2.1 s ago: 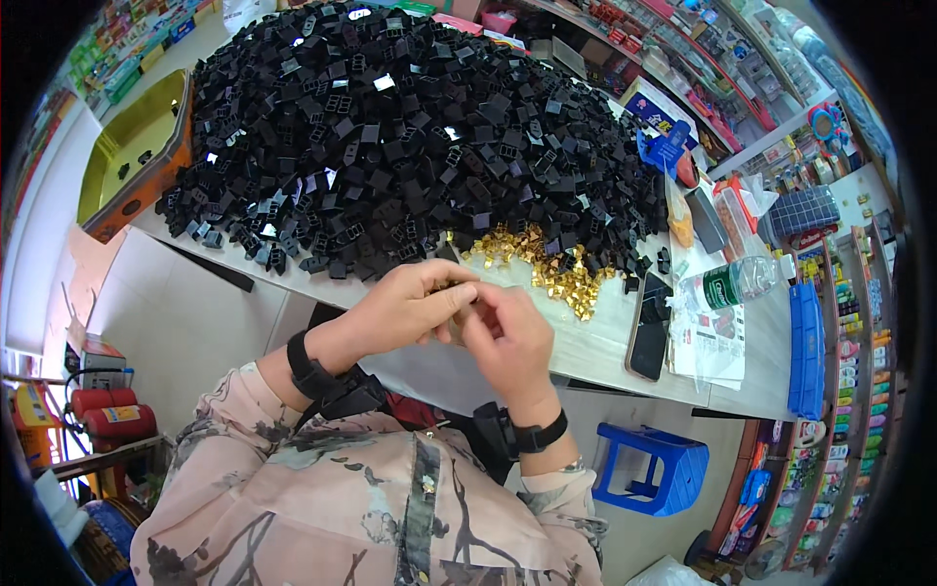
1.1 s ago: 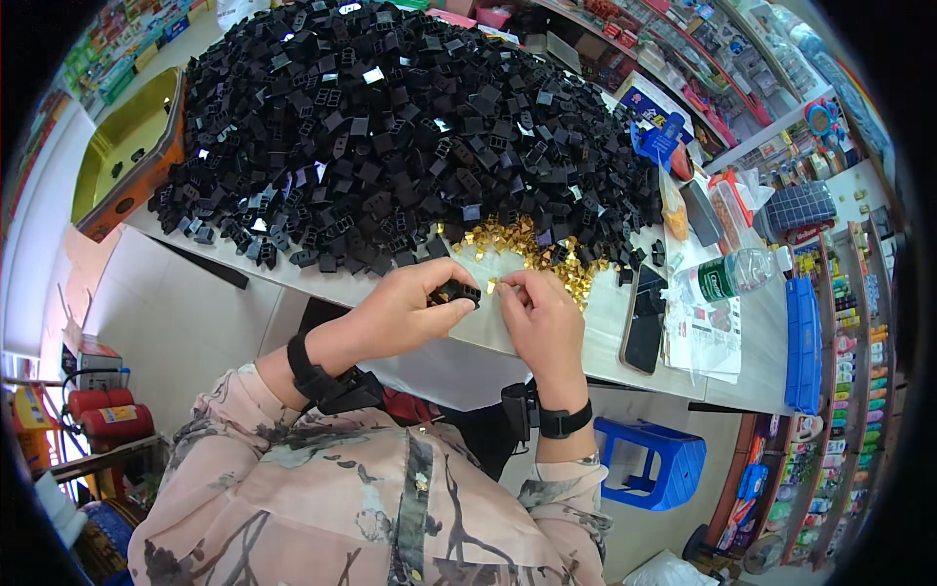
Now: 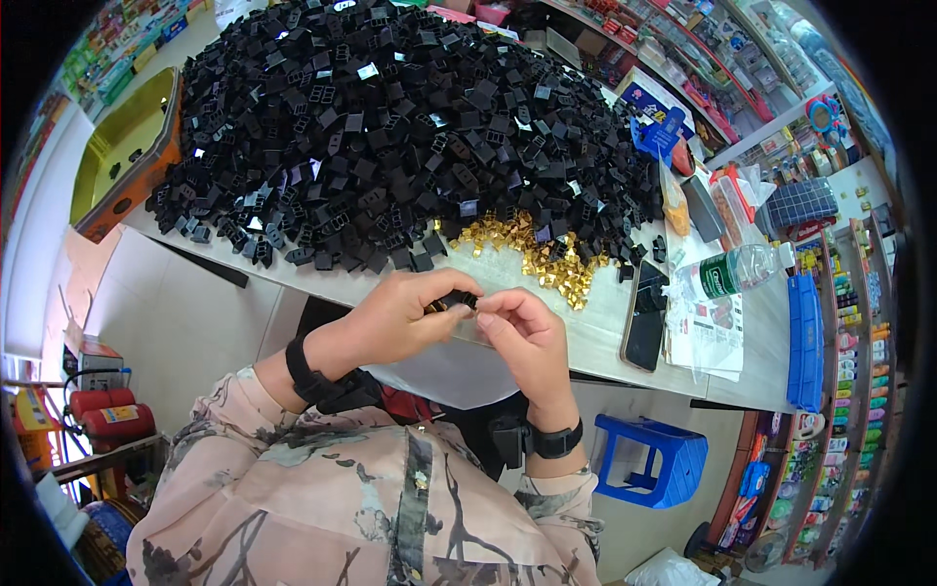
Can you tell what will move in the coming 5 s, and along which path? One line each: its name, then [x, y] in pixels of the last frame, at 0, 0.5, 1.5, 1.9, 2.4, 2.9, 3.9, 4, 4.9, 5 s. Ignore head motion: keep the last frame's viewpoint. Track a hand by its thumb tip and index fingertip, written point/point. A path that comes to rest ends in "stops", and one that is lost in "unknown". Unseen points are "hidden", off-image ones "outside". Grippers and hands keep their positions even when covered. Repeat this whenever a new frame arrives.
black plastic housings: [455, 300] [454, 307] [433, 284] [445, 287] [447, 293] [447, 302] [444, 294] [444, 294] [422, 269] [421, 264]
small brass clip: hidden hidden hidden [484, 282] [475, 293] [467, 299] [464, 290] [464, 290] hidden hidden
left hand: [463, 313]/[476, 295] [460, 314]/[472, 295] [456, 293]/[458, 270] [458, 301]/[466, 282] [458, 308]/[469, 289] [453, 311]/[466, 289] [458, 307]/[463, 281] [457, 306]/[462, 281] [429, 280]/[444, 264] [422, 268]/[440, 256]
right hand: [486, 314]/[486, 305] [483, 308]/[480, 308] [489, 269]/[499, 260] [496, 285]/[491, 275] [484, 299]/[482, 292] [479, 299]/[475, 304] [477, 286]/[472, 297] [478, 285]/[474, 296] [468, 278]/[467, 270] [455, 277]/[460, 260]

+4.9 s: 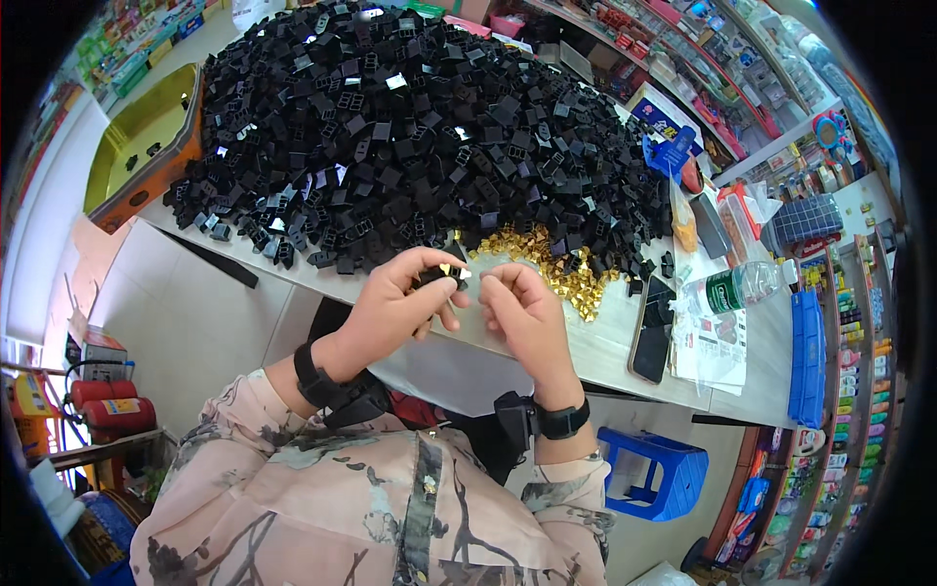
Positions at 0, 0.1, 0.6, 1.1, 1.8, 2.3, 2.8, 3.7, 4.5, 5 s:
black plastic housings: [442, 277] [441, 272] [446, 273] [443, 280] [452, 294] [454, 294] [472, 299] [475, 312] [471, 320] [472, 312]
small brass clip: hidden hidden hidden hidden hidden hidden [500, 285] [504, 314] stops
left hand: [448, 288]/[463, 272] [442, 276]/[459, 264] [446, 276]/[463, 268] [452, 279]/[462, 269] [460, 307]/[469, 290] [463, 305]/[473, 288] [481, 311]/[492, 292] [481, 322]/[496, 301] [474, 328]/[495, 310] [477, 322]/[495, 302]
right hand: [486, 287]/[484, 279] [473, 286]/[478, 270] [465, 274]/[474, 264] [504, 290]/[503, 293] [484, 271]/[491, 267] [501, 286]/[506, 283] [511, 298]/[508, 298] [510, 315]/[505, 320] [502, 318]/[495, 320] [510, 319]/[500, 315]

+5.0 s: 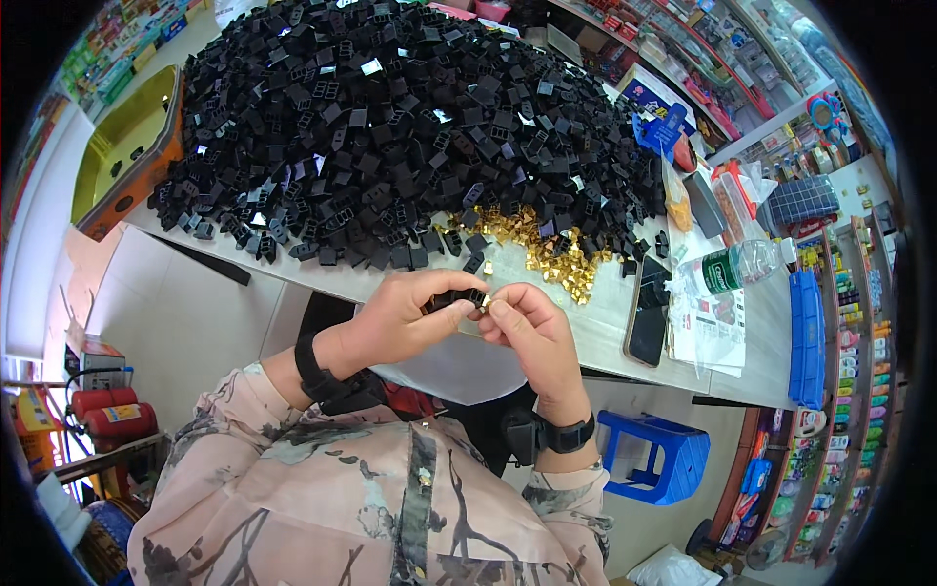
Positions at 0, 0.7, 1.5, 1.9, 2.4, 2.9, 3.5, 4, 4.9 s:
black plastic housings: [458, 299] [447, 286] [466, 308] [462, 327] [468, 328] [466, 333] [450, 360] hidden hidden
black plastic housing: [473, 262] [473, 262] [473, 262] [473, 262] [473, 262] [473, 262] [473, 262] [484, 275] [502, 297]
small brass clip: [486, 302] [471, 286] hidden hidden hidden hidden hidden hidden hidden
small brass clip: [488, 268] [500, 268] [489, 307] [479, 324] [500, 327] [487, 330] hidden hidden hidden
left hand: [465, 309]/[482, 287] [468, 307]/[470, 275] [477, 323]/[497, 291] [470, 340]/[488, 318] [478, 341]/[500, 320] [467, 340]/[492, 323] [464, 375]/[474, 346] [466, 284]/[478, 257] [493, 314]/[507, 295]
right hand: [498, 304]/[488, 300] [504, 282]/[507, 277] [498, 313]/[495, 308] [494, 327]/[492, 328] [504, 331]/[499, 332] [495, 332]/[493, 333] [586, 312]/[597, 302] [552, 294]/[561, 292] [554, 294]/[557, 293]

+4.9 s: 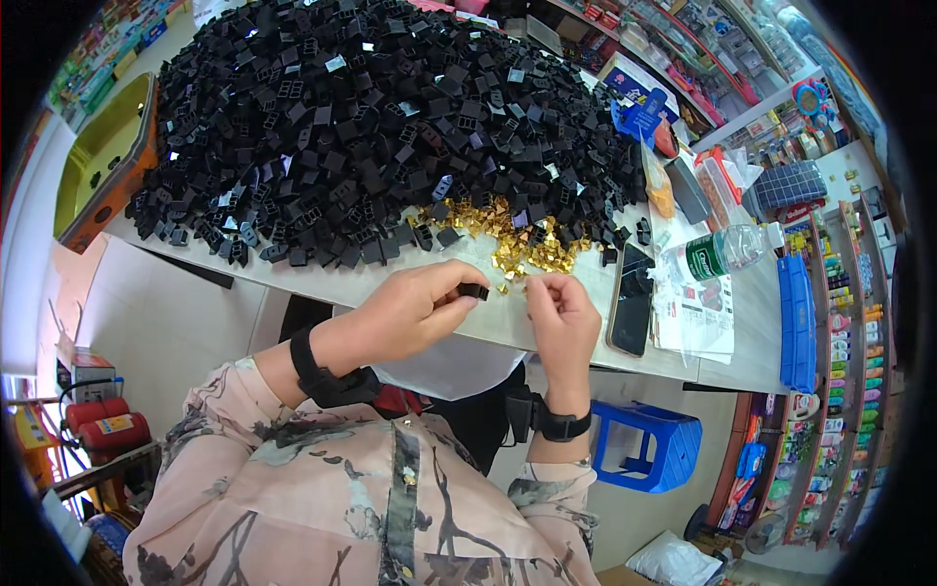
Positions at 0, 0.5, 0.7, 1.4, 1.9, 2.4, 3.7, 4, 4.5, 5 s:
black plastic housing: [473, 290] [470, 294] [469, 296] [452, 269] [459, 286] [465, 291] [466, 296] hidden hidden hidden
black plastic housing: [448, 237] [448, 237] [448, 237] [448, 237] [448, 237] [448, 237] [448, 237] [448, 237] [459, 252] [472, 277]
small brass clip: hidden [489, 301] [486, 299] [468, 273] [462, 296] [466, 291] [464, 295] hidden hidden hidden
left hand: [467, 308]/[481, 288] [465, 311]/[481, 289] [464, 313]/[483, 291] [462, 301]/[472, 276] [466, 305]/[474, 274] [462, 304]/[476, 282] [459, 310]/[476, 292] [445, 268]/[453, 261] [450, 271]/[447, 243] [461, 292]/[466, 265]
right hand: [531, 284]/[534, 283] [496, 312]/[498, 300] [493, 307]/[493, 300] [528, 291]/[527, 286] [517, 292]/[521, 287] [505, 294]/[503, 291] [484, 303]/[479, 304] [517, 296]/[520, 290] [507, 295]/[514, 286] [514, 298]/[513, 294]

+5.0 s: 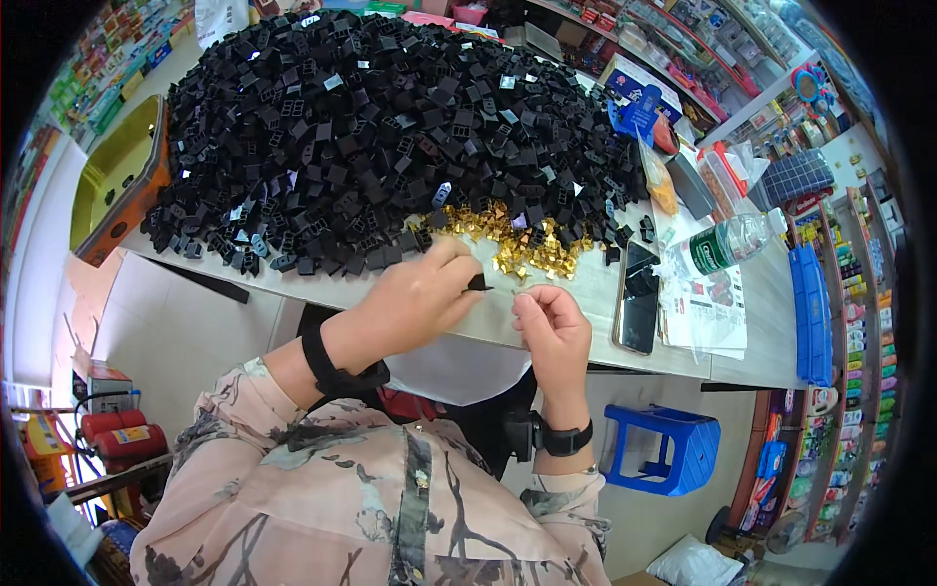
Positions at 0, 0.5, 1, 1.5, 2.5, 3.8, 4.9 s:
black plastic housing: [476, 281] [483, 293] [489, 310] [481, 292] [475, 294] [450, 280] hidden
left hand: [466, 296]/[470, 270] [479, 307]/[489, 274] [478, 321]/[500, 302] [483, 312]/[496, 286] [476, 309]/[490, 281] [465, 303]/[474, 291] [457, 244]/[465, 237]
right hand: [519, 300]/[518, 297] [515, 302]/[511, 302] [505, 313]/[506, 316] [533, 287]/[535, 283] [516, 302]/[517, 290] [518, 304]/[517, 300] [523, 287]/[531, 275]

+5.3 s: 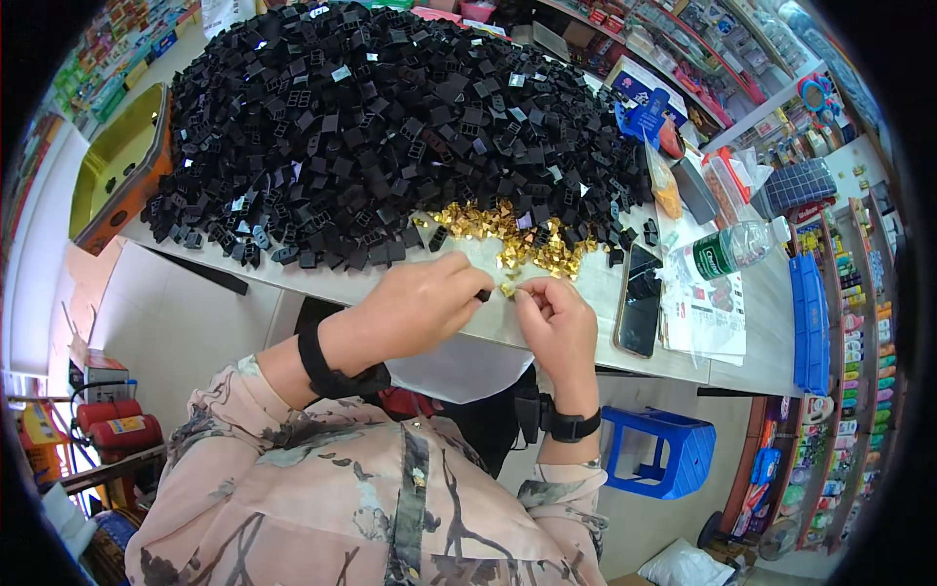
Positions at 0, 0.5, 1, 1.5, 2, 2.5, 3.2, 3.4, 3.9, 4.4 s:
black plastic housing: [482, 294] [474, 297] [476, 285] [474, 287] [470, 285] [478, 301] [461, 274] [464, 273] [472, 284] [470, 291]
small brass clip: hidden hidden [525, 285] [497, 286] hidden hidden hidden hidden hidden hidden
left hand: [473, 303]/[484, 287] [472, 310]/[479, 292] [479, 302]/[486, 285] [473, 299]/[488, 284] [468, 292]/[480, 283] [475, 310]/[492, 289] [473, 287]/[478, 266] [473, 290]/[481, 270] [468, 288]/[491, 270] [473, 309]/[493, 282]
right hand: [524, 293]/[527, 287] [534, 299]/[538, 284] [538, 287]/[539, 275] [508, 290]/[501, 277] [494, 288]/[489, 277] [501, 300]/[503, 302] [512, 304]/[515, 292] [511, 298]/[514, 287] [508, 289]/[501, 282] [505, 290]/[499, 289]

